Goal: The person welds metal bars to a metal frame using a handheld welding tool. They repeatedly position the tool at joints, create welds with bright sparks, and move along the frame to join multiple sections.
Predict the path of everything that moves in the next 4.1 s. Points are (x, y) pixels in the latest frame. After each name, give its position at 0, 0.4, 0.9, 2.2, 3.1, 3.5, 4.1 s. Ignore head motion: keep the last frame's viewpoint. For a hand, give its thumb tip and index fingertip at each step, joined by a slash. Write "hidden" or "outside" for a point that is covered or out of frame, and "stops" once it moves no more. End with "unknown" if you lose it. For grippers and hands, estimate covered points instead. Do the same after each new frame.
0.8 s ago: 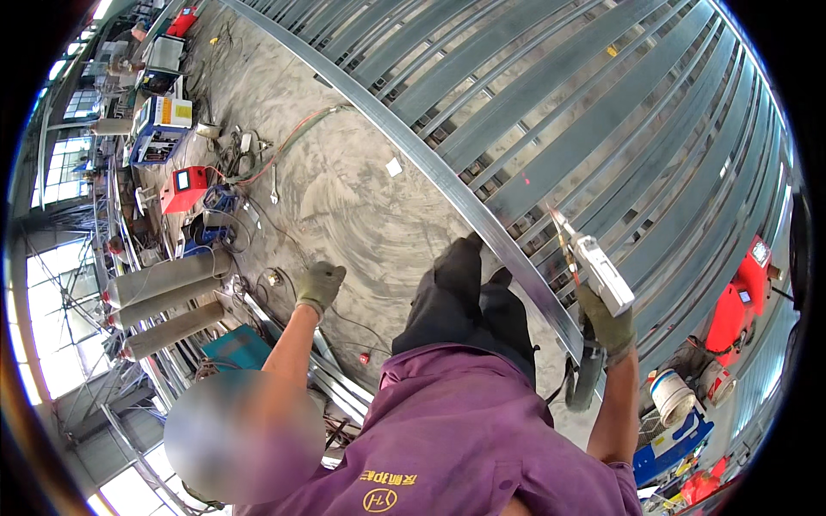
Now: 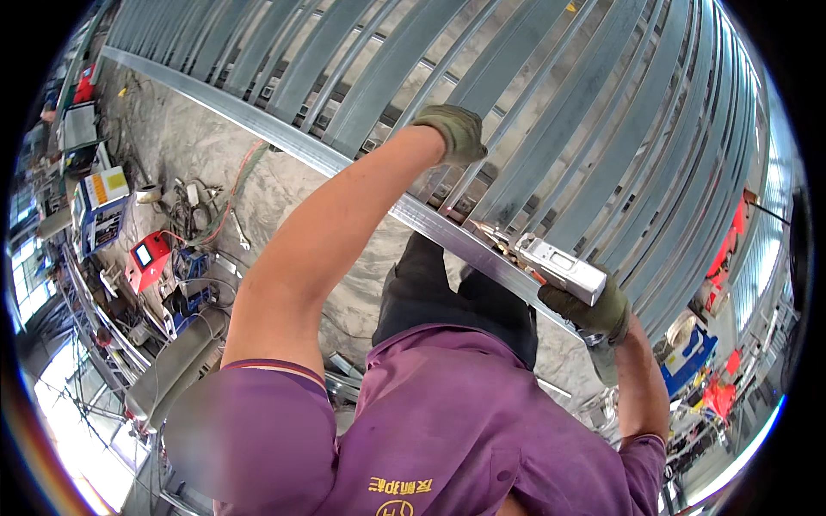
silver handheld laser welding gun: (558, 268) (545, 232) (530, 224) (489, 232) (521, 231) stops
left hand: (476, 152)/(459, 145) (481, 161)/(473, 155) (480, 158)/(467, 153) (462, 175)/(437, 173) (469, 162)/(462, 157) stops
right hand: (544, 300)/(545, 274) (537, 266)/(536, 247) (527, 257)/(518, 236) (484, 262)/(473, 240) (518, 264)/(507, 239) stops

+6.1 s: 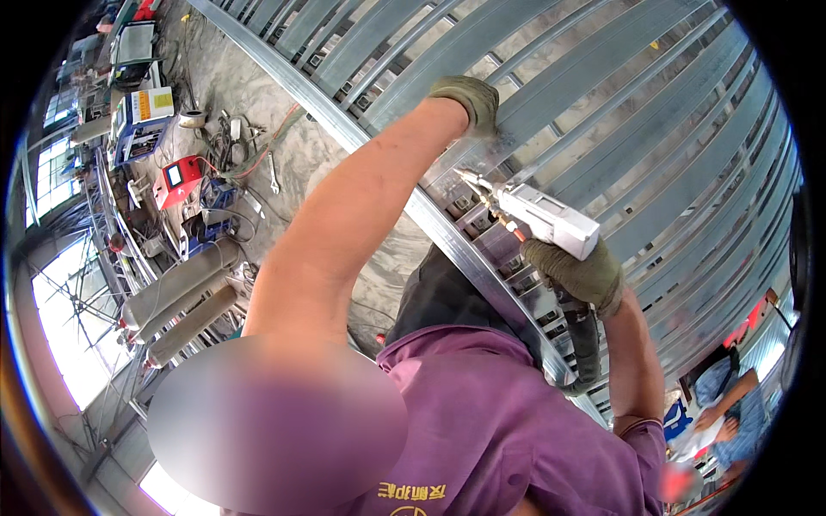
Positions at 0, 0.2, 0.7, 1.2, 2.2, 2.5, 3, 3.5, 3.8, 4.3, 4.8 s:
silver handheld laser welding gun: (546, 219) (522, 215) (501, 213) (492, 216) (494, 219) (495, 219) (499, 222) (503, 225) (503, 227) stops
right hand: (526, 248)/(527, 219) (506, 243)/(505, 215) (485, 241)/(484, 216) (479, 246)/(481, 223) (484, 251)/(484, 227) (485, 252)/(485, 229) (487, 255)/(487, 227) (490, 258)/(490, 232) (491, 259)/(489, 233) stops

